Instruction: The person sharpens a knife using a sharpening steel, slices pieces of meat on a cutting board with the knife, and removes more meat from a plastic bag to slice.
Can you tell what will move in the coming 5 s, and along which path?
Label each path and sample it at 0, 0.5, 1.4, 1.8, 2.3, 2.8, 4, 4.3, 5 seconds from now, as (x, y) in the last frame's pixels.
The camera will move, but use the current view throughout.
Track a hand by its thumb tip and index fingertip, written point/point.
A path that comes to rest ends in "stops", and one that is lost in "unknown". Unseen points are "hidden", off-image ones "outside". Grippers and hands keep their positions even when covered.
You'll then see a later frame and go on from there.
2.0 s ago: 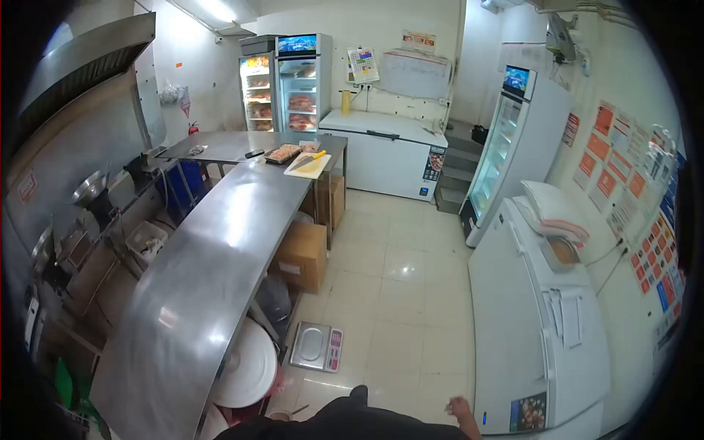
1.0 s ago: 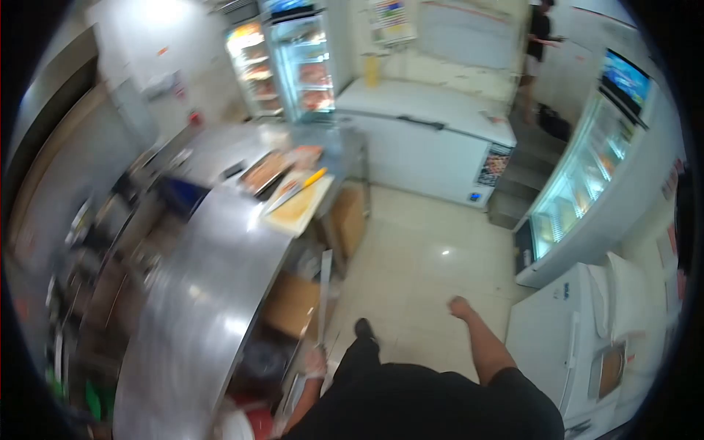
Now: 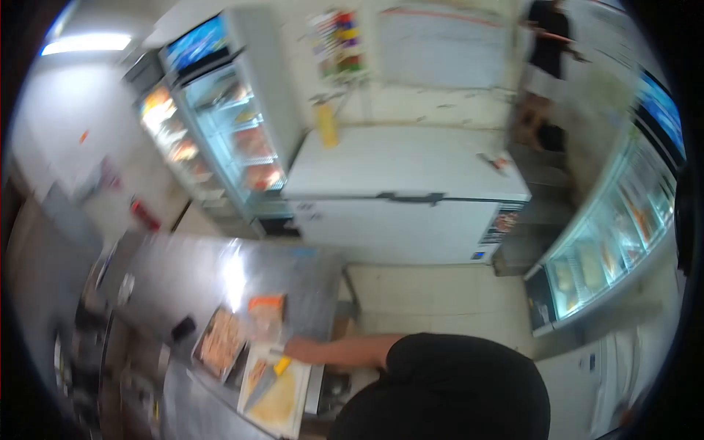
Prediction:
yellow-handled chef's knife: (268, 379) (266, 381) (190, 388) (192, 390) (208, 384) (198, 391) (220, 371) (220, 366) (236, 406)
sharpening steel with wooden handle: (246, 430) outside outside outside outside (242, 438) (222, 419) (224, 423) outside
left hand: (293, 439)/(288, 438) outside outside outside outside outside (259, 439)/(264, 437) outside outside
right hand: (290, 355)/(290, 354) (288, 373)/(279, 367) (226, 380)/(236, 387) (227, 383)/(238, 381) (232, 382)/(243, 385) (246, 391)/(239, 383) (252, 348)/(244, 343) (228, 357)/(237, 368) (259, 386)/(256, 383)

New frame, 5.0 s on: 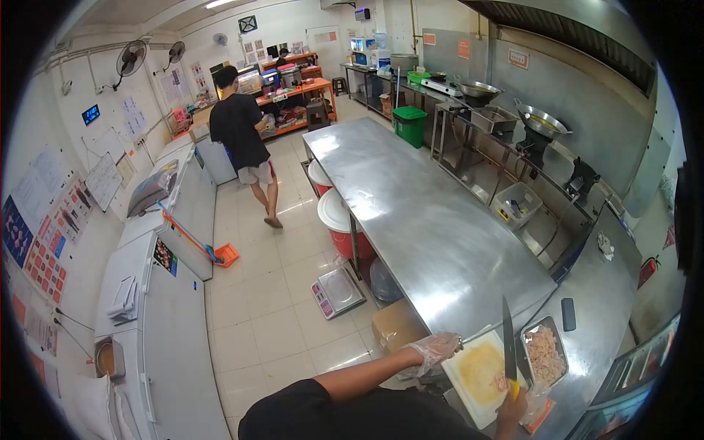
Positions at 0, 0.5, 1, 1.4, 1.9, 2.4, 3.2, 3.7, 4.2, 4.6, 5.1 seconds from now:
yellow-handled chef's knife: (509, 350) (494, 375) (509, 347) (526, 336) (523, 331) (519, 339) (544, 337) (534, 327) (552, 343) (548, 342) (565, 340)
sharpening steel with wooden handle: (495, 326) (486, 325) (493, 323) (500, 329) (502, 332) (493, 317) (490, 326) (483, 323) (497, 334) (500, 332) (481, 301)
left hand: (455, 349)/(452, 348) (453, 337)/(447, 338) (455, 348)/(451, 348) (456, 346)/(454, 344) (464, 350)/(459, 355) (454, 338)/(450, 339) (447, 340)/(444, 340) (441, 341)/(439, 339) (454, 345)/(450, 342) (456, 340)/(451, 343) (444, 322)/(441, 324)
right hand: (511, 390)/(514, 386) (514, 408)/(502, 416) (514, 390)/(516, 389) (527, 379)/(515, 384) (521, 374)/(531, 367) (525, 379)/(513, 384) (530, 371)/(521, 373) (525, 373)/(514, 378) (539, 375)/(528, 375) (541, 376)/(527, 379) (548, 383)/(537, 386)

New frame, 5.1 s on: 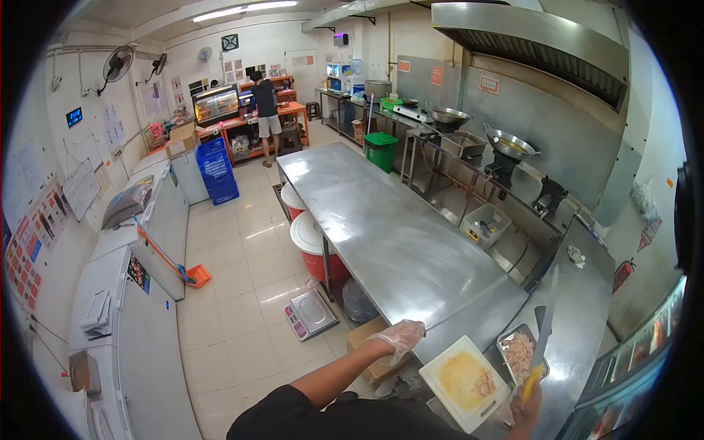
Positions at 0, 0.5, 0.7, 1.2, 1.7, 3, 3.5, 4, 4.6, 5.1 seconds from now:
yellow-handled chef's knife: (542, 339) (524, 327) (486, 354) (491, 342) (493, 355) (504, 335) (497, 344) (491, 375) (512, 398) (542, 393)
sharpening steel with wooden handle: (456, 310) (475, 314) (466, 311) (475, 328) (472, 302) (477, 349) (477, 321) (465, 346) (485, 327) (501, 341)
left hand: (421, 332)/(419, 334) (433, 332)/(430, 334) (429, 329)/(426, 331) (438, 347)/(433, 351) (435, 336)/(432, 334) (443, 363)/(440, 371) (437, 353)/(433, 352) (445, 355)/(440, 365) (447, 343)/(445, 351) (462, 352)/(454, 361)
right hand: (531, 380)/(521, 384) (520, 363)/(508, 367) (509, 372)/(497, 380) (501, 373)/(505, 367) (515, 388)/(504, 396) (500, 376)/(501, 379) (511, 382)/(500, 392) (497, 398)/(503, 397) (523, 419)/(509, 427) (521, 418)/(519, 416)

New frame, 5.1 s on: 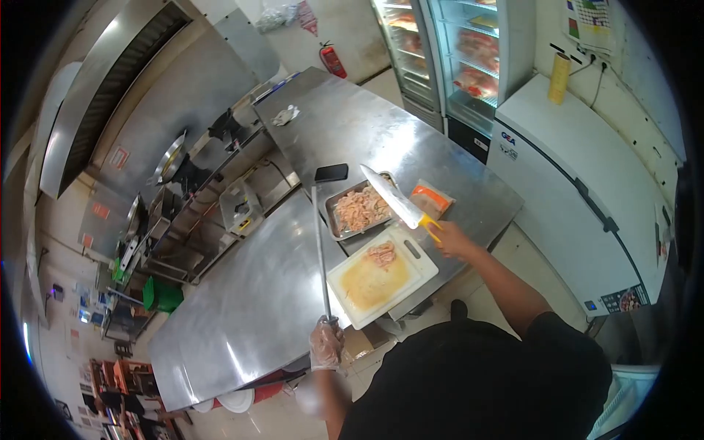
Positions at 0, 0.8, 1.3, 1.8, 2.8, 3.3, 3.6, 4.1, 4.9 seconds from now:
yellow-handled chef's knife: (401, 205) (409, 238) (406, 245) (356, 268) (372, 242) (388, 267) (350, 241) (360, 297) (399, 270)
sharpening steel with wooden handle: (322, 268) (337, 254) (319, 250) (356, 264) (344, 277) (309, 281) (338, 298) (318, 313) (271, 316)
left hand: (326, 318)/(337, 324) (339, 306)/(348, 309) (324, 302)/(333, 304) (359, 312)/(368, 318) (356, 319)/(362, 323) (322, 322)/(327, 320) (341, 340)/(350, 342) (317, 359)/(320, 355) (279, 346)/(289, 349)
right hand: (426, 232)/(425, 230) (439, 243)/(442, 234) (451, 239)/(458, 258) (410, 253)/(390, 249) (397, 249)/(395, 242) (400, 233)/(398, 244) (373, 249)/(375, 251) (353, 278)/(357, 294) (423, 285)/(432, 285)

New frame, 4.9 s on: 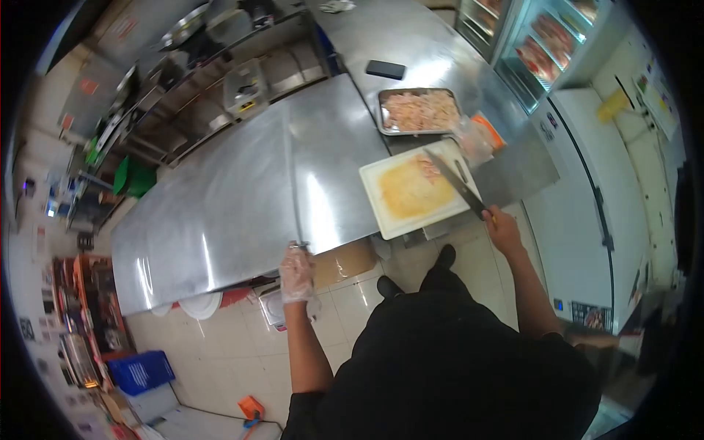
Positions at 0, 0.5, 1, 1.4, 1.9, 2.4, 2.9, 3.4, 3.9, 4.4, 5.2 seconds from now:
yellow-handled chef's knife: (462, 189) (490, 201) (492, 178) (475, 178) (472, 173) (459, 176) (430, 189) (417, 204) (376, 175) (397, 180) (396, 164)
sharpening steel with wooden handle: (296, 203) (286, 189) (284, 200) stops
pale strip of raw meat: hidden (423, 171) (423, 171) (421, 174) (419, 170) (421, 174) (405, 191) (405, 185) stops
left hand: (301, 245)/(311, 252) (296, 209)/(291, 216) (424, 179)/(412, 175) (427, 173)/(422, 184) (425, 175)/(419, 173) (422, 174)/(419, 182) (403, 193)/(398, 198) (391, 196)/(388, 190) (396, 198)/(395, 195) (402, 190)/(400, 185) (407, 186)/(405, 185)
right hand: (485, 213)/(490, 217) (513, 225)/(515, 230) (515, 194)/(516, 197) (499, 196)/(499, 197) (490, 196)/(492, 199) (476, 200)/(479, 205) (452, 206)/(457, 207) (445, 216)/(448, 216) (404, 195)/(404, 193) (424, 199)/(423, 197) (423, 185)/(423, 179)

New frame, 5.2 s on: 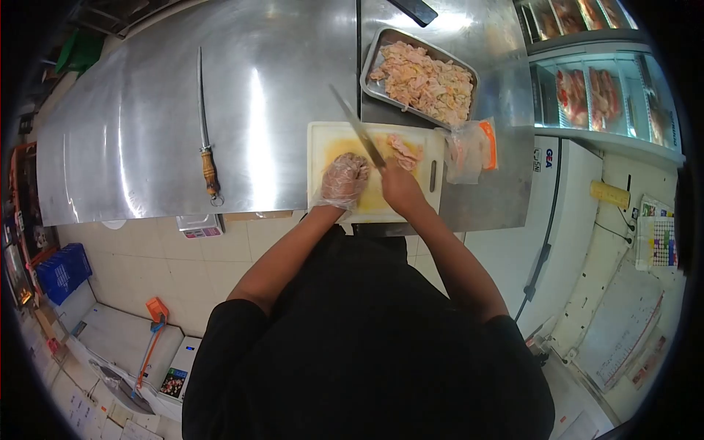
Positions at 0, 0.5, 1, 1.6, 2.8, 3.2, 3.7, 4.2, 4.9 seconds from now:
yellow-handled chef's knife: (363, 133) (366, 124) (452, 174) (496, 172) (404, 173) (419, 173) (407, 184) (402, 183) (332, 161)
pale strip of raw meat: (367, 164) (377, 164) (377, 145) hidden hidden hidden hidden hidden hidden
pink strip of raw meat: (404, 159) (404, 159) (404, 159) (404, 159) (362, 173) (365, 171) (372, 175) (364, 176) (370, 172)
left hand: (364, 169)/(363, 165) (380, 168)/(376, 163) (383, 154)/(380, 143) (414, 158)/(408, 147) (364, 175)/(347, 173) (370, 172)/(358, 172) (384, 171)/(376, 175) (355, 185)/(345, 187) (360, 189)/(359, 185)
right hand: (385, 176)/(387, 167) (386, 162)/(388, 157) (455, 212)/(457, 214) (502, 206)/(503, 209) (429, 203)/(433, 202) (440, 206)/(443, 206) (432, 208)/(434, 207) (430, 208)/(433, 206) (376, 190)/(374, 185)

